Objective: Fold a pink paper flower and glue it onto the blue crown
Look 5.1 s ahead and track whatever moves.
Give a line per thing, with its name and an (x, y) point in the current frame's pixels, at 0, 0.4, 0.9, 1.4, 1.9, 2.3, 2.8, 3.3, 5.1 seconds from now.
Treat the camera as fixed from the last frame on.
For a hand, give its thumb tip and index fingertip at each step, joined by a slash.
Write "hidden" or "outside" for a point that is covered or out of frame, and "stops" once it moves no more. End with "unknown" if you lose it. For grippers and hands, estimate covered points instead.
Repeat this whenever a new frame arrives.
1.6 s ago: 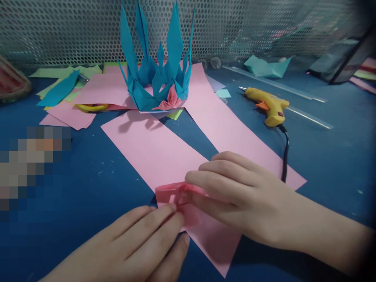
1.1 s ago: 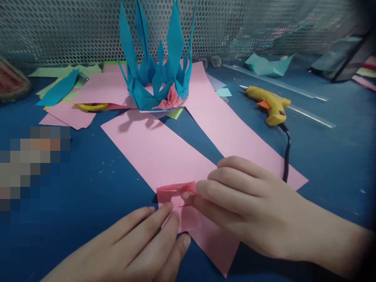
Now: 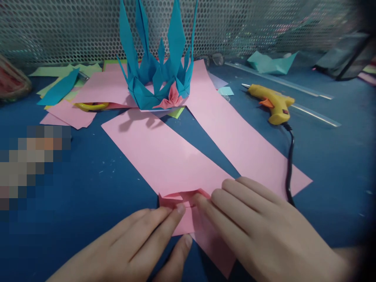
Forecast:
left hand: (168, 252)/(183, 239) (167, 254)/(184, 242) (172, 253)/(188, 227) (168, 257)/(184, 230) (173, 265)/(186, 231) (170, 247)/(188, 222) (170, 250)/(185, 223) (168, 256)/(188, 231) (156, 230)/(177, 206)
right hand: (215, 208)/(205, 221) (216, 212)/(208, 227) (219, 212)/(211, 230) (218, 210)/(207, 226) (217, 215)/(206, 234) (201, 210)/(206, 230) (212, 212)/(191, 216) (214, 206)/(191, 215) (216, 222)/(190, 223)

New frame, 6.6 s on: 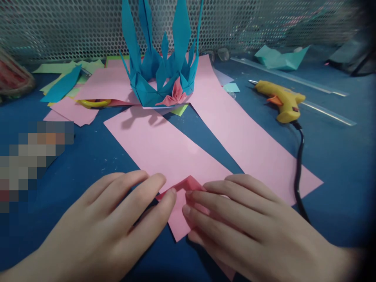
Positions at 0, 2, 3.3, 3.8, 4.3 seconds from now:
small folded pink origami paper: (180, 206) (178, 209) (179, 211) (179, 210) (190, 211)
left hand: (149, 209)/(173, 196) (148, 230)/(160, 237) unknown
right hand: (194, 221)/(182, 213) (198, 221)/(179, 210) (199, 221)/(179, 211) (200, 228)/(178, 213) (197, 212)/(177, 198)

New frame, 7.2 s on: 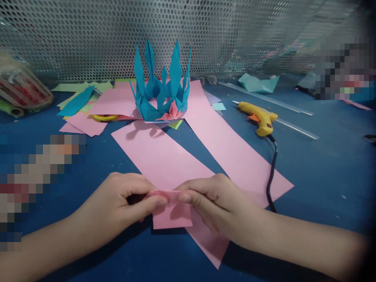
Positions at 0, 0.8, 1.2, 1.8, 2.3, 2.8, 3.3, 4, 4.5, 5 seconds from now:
small folded pink origami paper: (172, 208) (161, 196) (166, 196) (168, 213) (170, 222) (173, 227) (164, 178) (165, 179) (164, 181) (166, 190)
left hand: (162, 194)/(149, 218) (150, 171)/(128, 211) (153, 182)/(141, 211) (160, 199)/(161, 211) (163, 206)/(175, 215) (164, 213)/(163, 229) (158, 182)/(151, 194) (159, 189)/(152, 165) (157, 188)/(151, 156) (157, 208)/(178, 210)
right hand: (173, 191)/(176, 217) (186, 184)/(201, 202) (182, 186)/(186, 196) (180, 196)/(191, 217) (174, 199)/(191, 225) (169, 203)/(186, 229) (178, 201)/(165, 184) (175, 194)/(184, 185) (181, 185)/(179, 182) (193, 176)/(174, 181)

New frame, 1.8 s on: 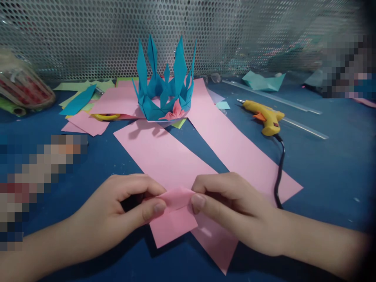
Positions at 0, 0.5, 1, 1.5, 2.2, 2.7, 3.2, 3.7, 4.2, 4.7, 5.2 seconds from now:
small folded pink origami paper: (173, 216) (176, 226) (179, 231) (168, 179) (169, 180) (169, 182) (170, 191) (181, 190) stops
left hand: (165, 201)/(165, 213) (168, 208)/(180, 217) (169, 216)/(168, 232) (162, 184)/(155, 196) (164, 190)/(155, 165) (162, 189)/(154, 156) (161, 210)/(183, 212) (175, 227)/(189, 214) (167, 232)/(189, 220) (168, 231)/(188, 219) (174, 234)/(185, 219)
right hand: (186, 198)/(197, 220) (181, 201)/(197, 228) (176, 206)/(192, 233) (183, 203)/(171, 186) (180, 196)/(190, 186) (186, 186)/(184, 183) (198, 177)/(178, 182) (191, 177)/(189, 177) (195, 178)/(190, 184) (194, 188)/(187, 192) (198, 189)/(188, 191)

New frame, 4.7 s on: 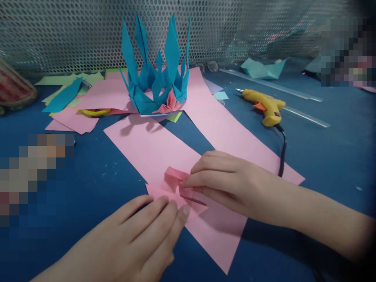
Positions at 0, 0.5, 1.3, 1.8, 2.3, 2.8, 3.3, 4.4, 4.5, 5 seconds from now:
left hand: (164, 236)/(185, 220) (170, 240)/(182, 220) (177, 250)/(180, 221) (175, 248)/(182, 217) (175, 246)/(183, 214) (173, 244)/(182, 214) (173, 245)/(182, 218) (176, 243)/(183, 213) (178, 240)/(182, 212) (176, 246)/(181, 213)
right hand: (191, 188)/(184, 192) (196, 189)/(185, 191) (192, 189)/(181, 187) (198, 189)/(193, 197) (201, 194)/(193, 197) (200, 193)/(194, 196) (197, 193)/(192, 197) (217, 196)/(207, 213) (218, 197)/(206, 213) (203, 192)/(208, 201)

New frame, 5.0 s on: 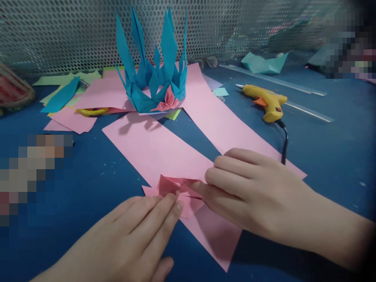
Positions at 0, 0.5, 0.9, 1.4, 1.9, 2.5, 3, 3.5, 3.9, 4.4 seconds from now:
small folded pink origami paper: (177, 194) (174, 196) (174, 197) (170, 194) (170, 195) (170, 192) (166, 192) (170, 189) (164, 187) (160, 187)
left hand: (175, 244)/(180, 211) (168, 244)/(176, 209) (176, 243)/(177, 206) (173, 243)/(180, 204) (168, 237)/(179, 203) (164, 236)/(171, 204) (157, 239)/(175, 217) (146, 208)/(168, 190) (143, 188)/(158, 175) (144, 174)/(152, 174)
right hand: (202, 190)/(207, 199) (199, 194)/(196, 201) (197, 196)/(203, 205) (190, 195)/(185, 188) (192, 190)/(195, 206) (195, 201)/(182, 209) (198, 198)/(181, 195) (178, 217)/(178, 202) (177, 204)/(173, 191) (186, 205)/(164, 195)

